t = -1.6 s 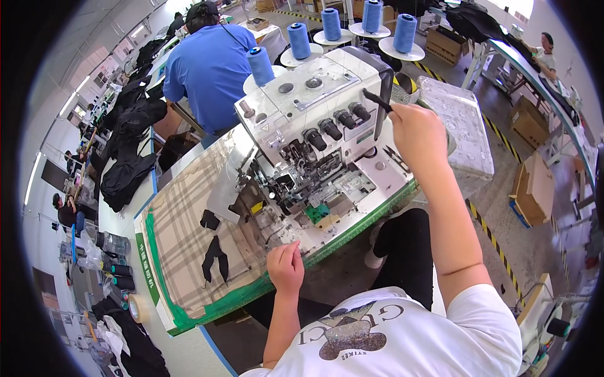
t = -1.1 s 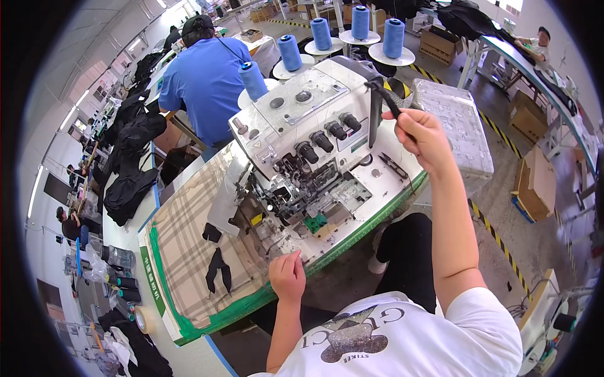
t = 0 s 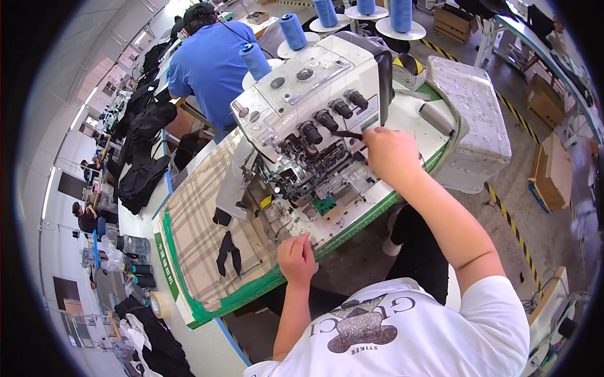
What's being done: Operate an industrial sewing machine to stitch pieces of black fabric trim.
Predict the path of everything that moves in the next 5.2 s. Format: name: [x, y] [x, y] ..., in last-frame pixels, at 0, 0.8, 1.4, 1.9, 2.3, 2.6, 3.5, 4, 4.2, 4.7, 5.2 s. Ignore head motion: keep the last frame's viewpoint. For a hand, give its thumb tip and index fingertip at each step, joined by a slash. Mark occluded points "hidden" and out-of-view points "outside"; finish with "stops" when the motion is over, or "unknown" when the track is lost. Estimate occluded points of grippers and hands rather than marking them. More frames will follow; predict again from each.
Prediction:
black fabric strip: [349, 135] [368, 144] [362, 146] [378, 142] [361, 143] [381, 129] [379, 139] [396, 134] [394, 128] [389, 168] [404, 147]
right hand: [373, 150]/[370, 145] [386, 152]/[386, 151] [382, 147]/[382, 148] [394, 147]/[394, 148] [378, 151]/[377, 150] [395, 143]/[396, 141] [396, 150]/[398, 149] [411, 146]/[412, 147] [408, 149]/[409, 150] [401, 167]/[402, 167] [414, 161]/[418, 162]

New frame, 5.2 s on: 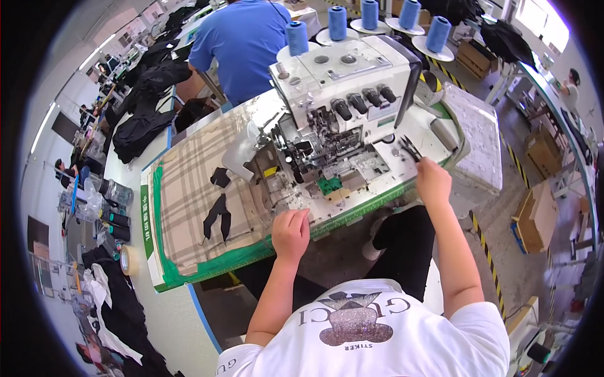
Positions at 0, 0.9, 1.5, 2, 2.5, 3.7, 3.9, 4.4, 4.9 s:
black fabric strip: [412, 150] [345, 50] [313, 68] [343, 69] [320, 73] [331, 50] [332, 47] [342, 61] [349, 46]
right hand: [419, 164]/[422, 167] [373, 44]/[367, 40] [329, 53]/[327, 53] [360, 52]/[363, 50] [330, 64]/[333, 60] [327, 39]/[325, 36] [348, 34]/[347, 32] [365, 54]/[368, 52] [369, 42]/[368, 39]

